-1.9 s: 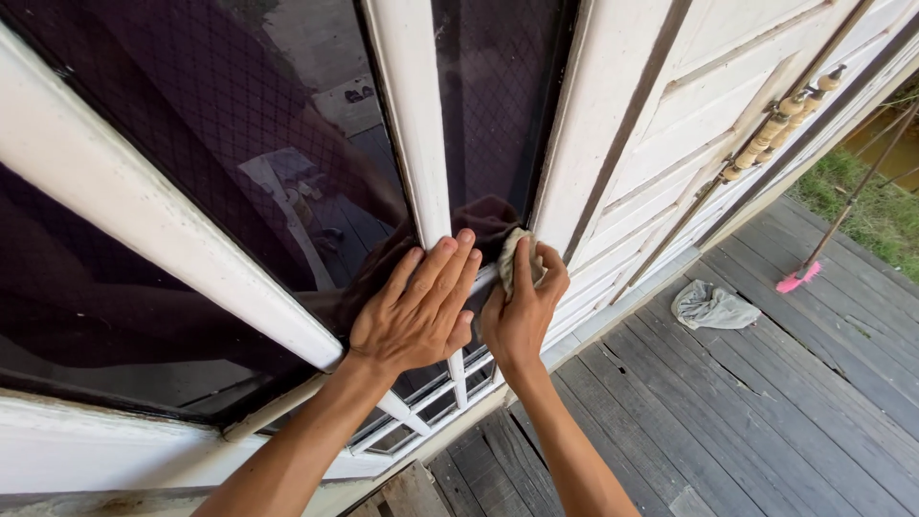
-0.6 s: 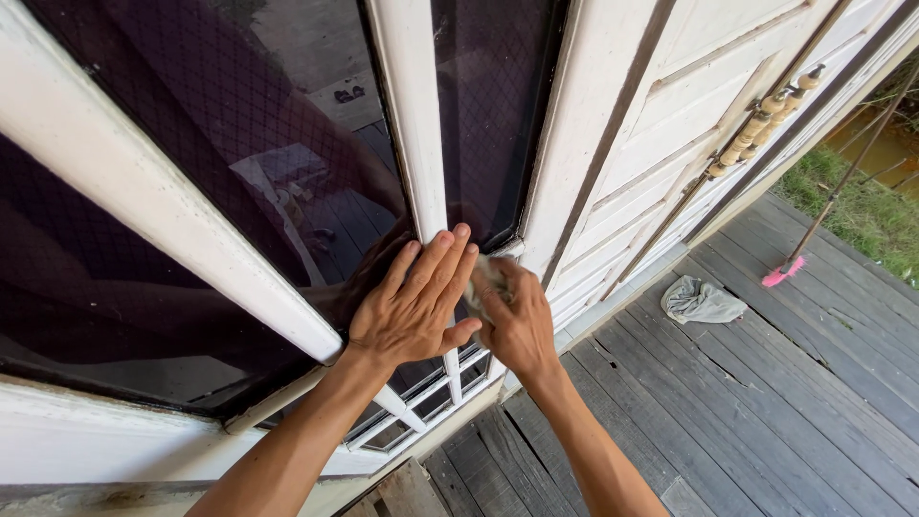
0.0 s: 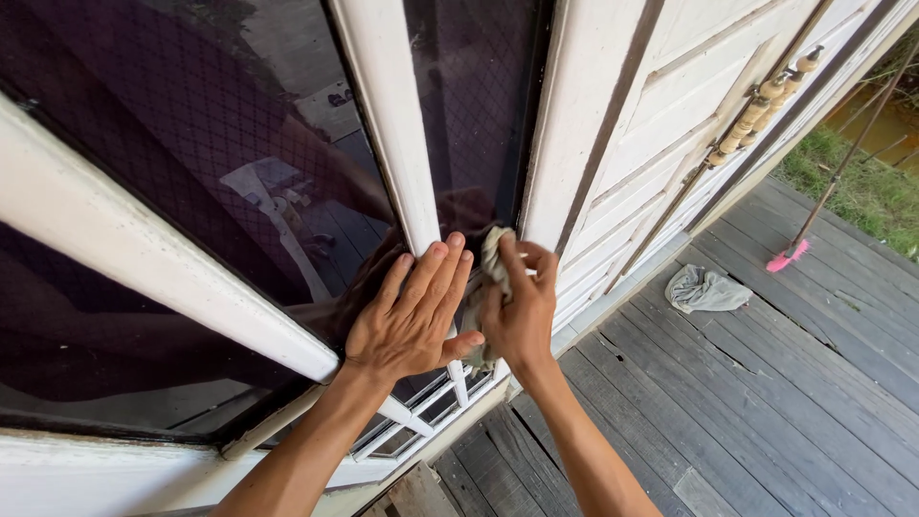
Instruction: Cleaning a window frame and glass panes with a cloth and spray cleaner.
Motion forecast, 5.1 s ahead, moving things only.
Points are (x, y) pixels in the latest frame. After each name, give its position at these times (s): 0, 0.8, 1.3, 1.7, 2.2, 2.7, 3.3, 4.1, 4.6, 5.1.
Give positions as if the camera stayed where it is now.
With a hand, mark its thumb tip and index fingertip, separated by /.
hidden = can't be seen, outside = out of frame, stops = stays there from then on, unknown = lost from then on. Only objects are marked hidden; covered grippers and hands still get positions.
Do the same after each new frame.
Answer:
beige checked cleaning cloth: (490, 273) (487, 246) (487, 239) (483, 250) (492, 213) (496, 171) (498, 150) (521, 146) (516, 308) (482, 276)
left hand: (482, 331)/(466, 249) (485, 346)/(463, 249) (479, 342)/(449, 257) (478, 336)/(452, 250) (500, 276)/(462, 165) (501, 298)/(459, 172) (496, 306)/(459, 172) (484, 115)/(501, 0) (495, 275)/(479, 270) (484, 266)/(479, 236)
right hand: (494, 281)/(507, 233) (464, 274)/(474, 237) (488, 257)/(496, 213) (459, 278)/(468, 246) (464, 238)/(480, 201) (475, 195)/(481, 153) (460, 175)/(481, 126) (528, 122)/(528, 91) (516, 276)/(506, 268) (526, 250)/(551, 228)

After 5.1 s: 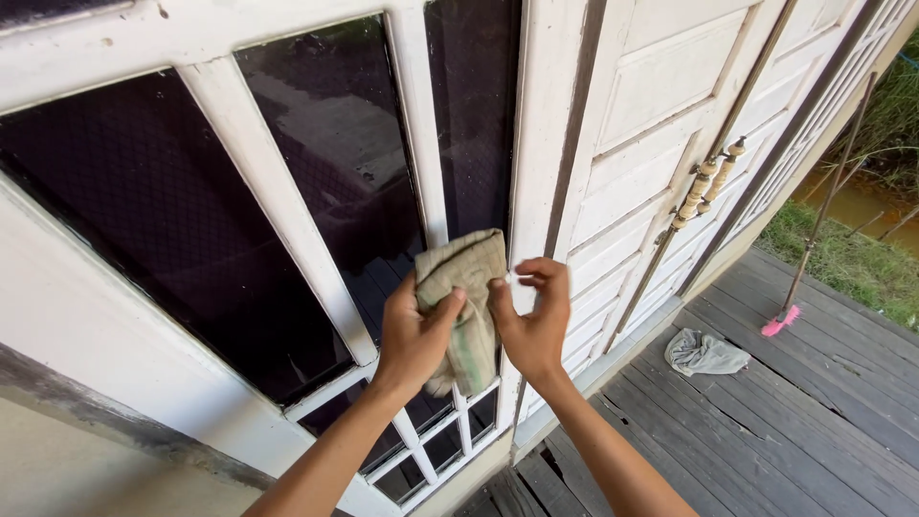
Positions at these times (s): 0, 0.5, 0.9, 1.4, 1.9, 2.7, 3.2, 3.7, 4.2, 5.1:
beige checked cleaning cloth: (464, 302) (497, 221) (495, 198) (485, 74) (475, 106) (484, 227) (481, 286) (487, 309) (510, 317) (480, 354)
left hand: (463, 291)/(461, 270) (462, 248)/(465, 186) (452, 194)/(472, 150) (474, 113)/(495, 69) (479, 151)/(484, 109) (488, 264)/(488, 231) (479, 326)/(480, 291) (484, 341)/(482, 314) (488, 323)/(487, 309) (481, 336)/(475, 335)
right hand: (500, 282)/(519, 264) (514, 229)/(520, 198) (505, 215)/(505, 150) (507, 110)/(503, 54) (506, 150)/(494, 94) (497, 257)/(496, 215) (500, 317)/(489, 277) (509, 339)/(491, 302) (521, 326)/(502, 296) (500, 335)/(500, 322)

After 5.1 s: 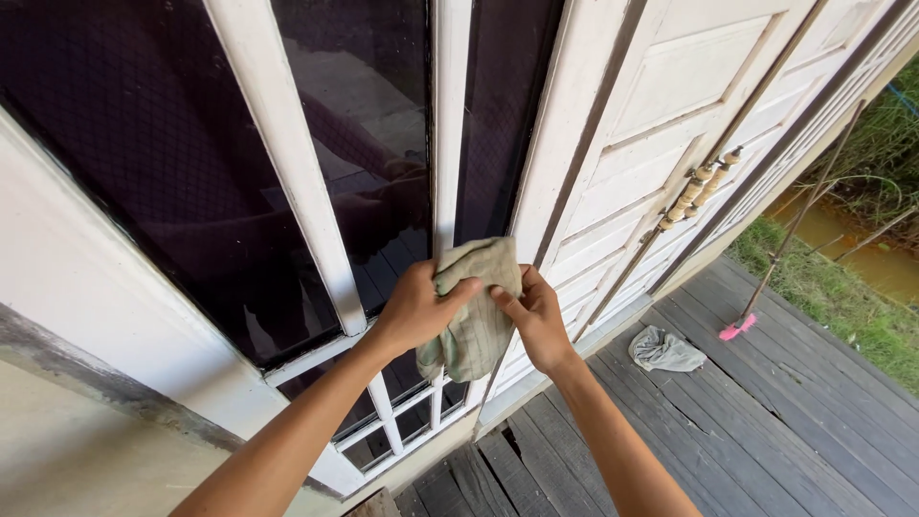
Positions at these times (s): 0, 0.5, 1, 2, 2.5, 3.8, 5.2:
beige checked cleaning cloth: (472, 304) (407, 341) (270, 450) outside outside outside outside
left hand: (477, 283)/(469, 286) (415, 319)/(387, 319) (303, 416)/(264, 435) (292, 493)/(278, 504) (352, 514)/(340, 503) (386, 515)/(369, 506) outside
right hand: (494, 288)/(494, 278) (446, 318)/(440, 297) (337, 388)/(332, 363) (326, 467)/(321, 446) (377, 480)/(375, 465) (408, 502)/(402, 490) outside

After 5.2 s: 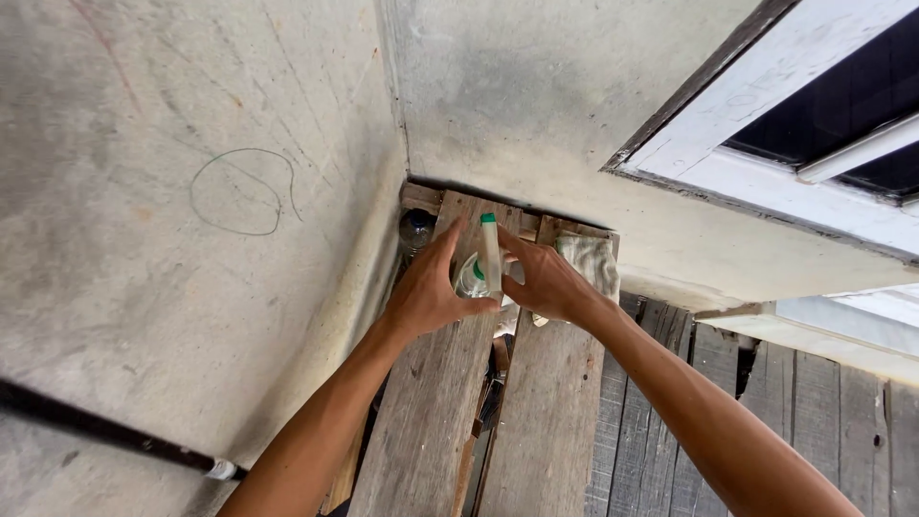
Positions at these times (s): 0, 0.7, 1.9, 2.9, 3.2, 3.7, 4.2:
left hand: (498, 312)/(458, 213) (487, 290)/(479, 224) unknown

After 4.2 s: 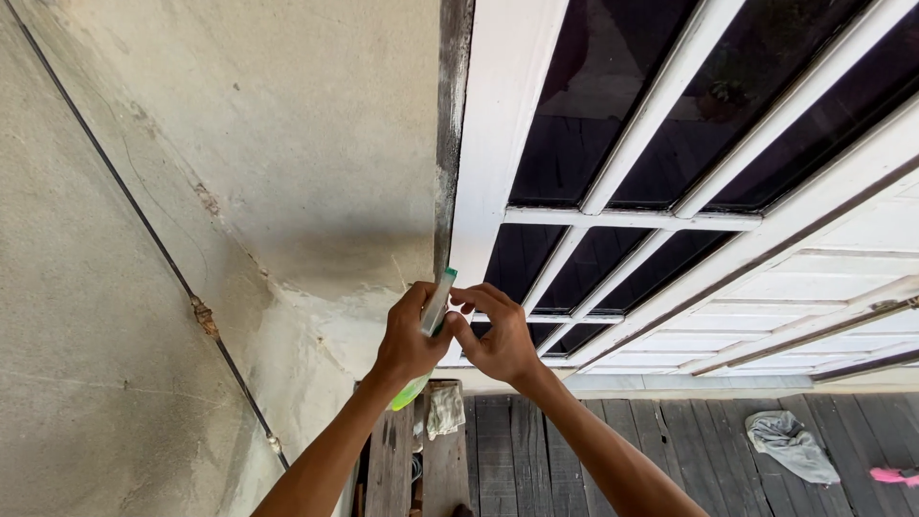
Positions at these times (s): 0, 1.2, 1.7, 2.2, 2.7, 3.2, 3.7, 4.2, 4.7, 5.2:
clear spray bottle with green nozzle: (425, 339) (561, 324) (603, 328) (733, 342) (872, 274) outside outside (797, 316) (727, 360) (734, 316)
left hand: (457, 317)/(447, 296) (592, 317)/(585, 288) (641, 313)/(623, 285) (739, 320)/(719, 275) (817, 337)/(837, 246) (880, 299)/(916, 202) (883, 301)/(907, 206) (756, 372)/(768, 293) (706, 406)/(706, 340) (705, 373)/(707, 296)
right hand: (451, 315)/(449, 292) (605, 318)/(611, 286) (607, 341)/(644, 269) (759, 289)/(758, 279) outside outside outside (849, 253)/(836, 271) (767, 293)/(756, 319) (776, 259)/(761, 271)

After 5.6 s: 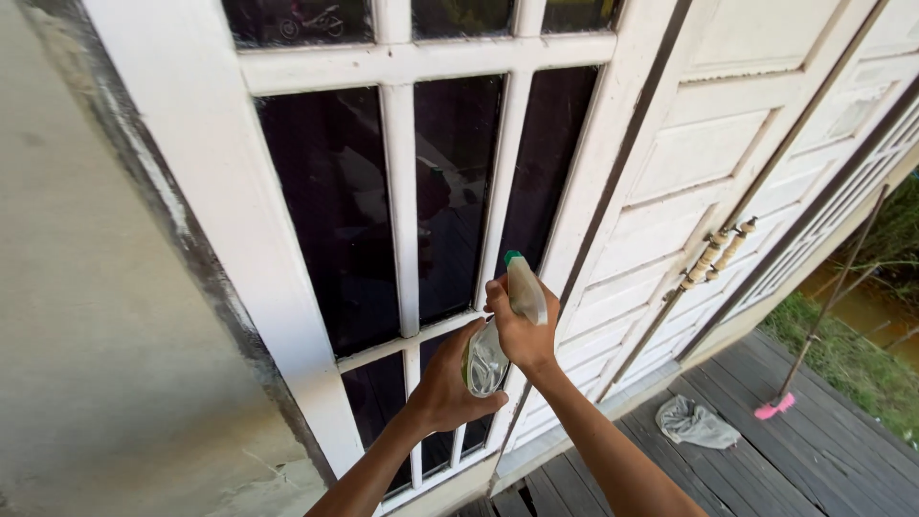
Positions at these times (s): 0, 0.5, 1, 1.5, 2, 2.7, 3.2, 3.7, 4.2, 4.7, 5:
clear spray bottle with green nozzle: (495, 339) (503, 302) (450, 327) (394, 397) (445, 450) (544, 435) (547, 433) (539, 395) (494, 385) (402, 411) (352, 437)
left hand: (504, 402)/(478, 320) (498, 370)/(475, 273) (468, 395)/(428, 300) (424, 457)/(382, 366) (461, 509)/(431, 424) (547, 498)/(524, 418) (555, 492)/(529, 418) (546, 451)/(519, 375) (506, 443)/(473, 363) (431, 465)/(390, 389) (388, 478)/(335, 407)
right hand: (489, 281)/(492, 291) (512, 240)/(508, 256) (438, 266)/(444, 277) (374, 339)/(375, 340) (439, 392)/(441, 396) (555, 377)/(547, 389) (553, 371)/(547, 387) (541, 342)/(537, 351) (488, 329)/(489, 340) (378, 361)/(393, 367) (314, 394)/(332, 390)

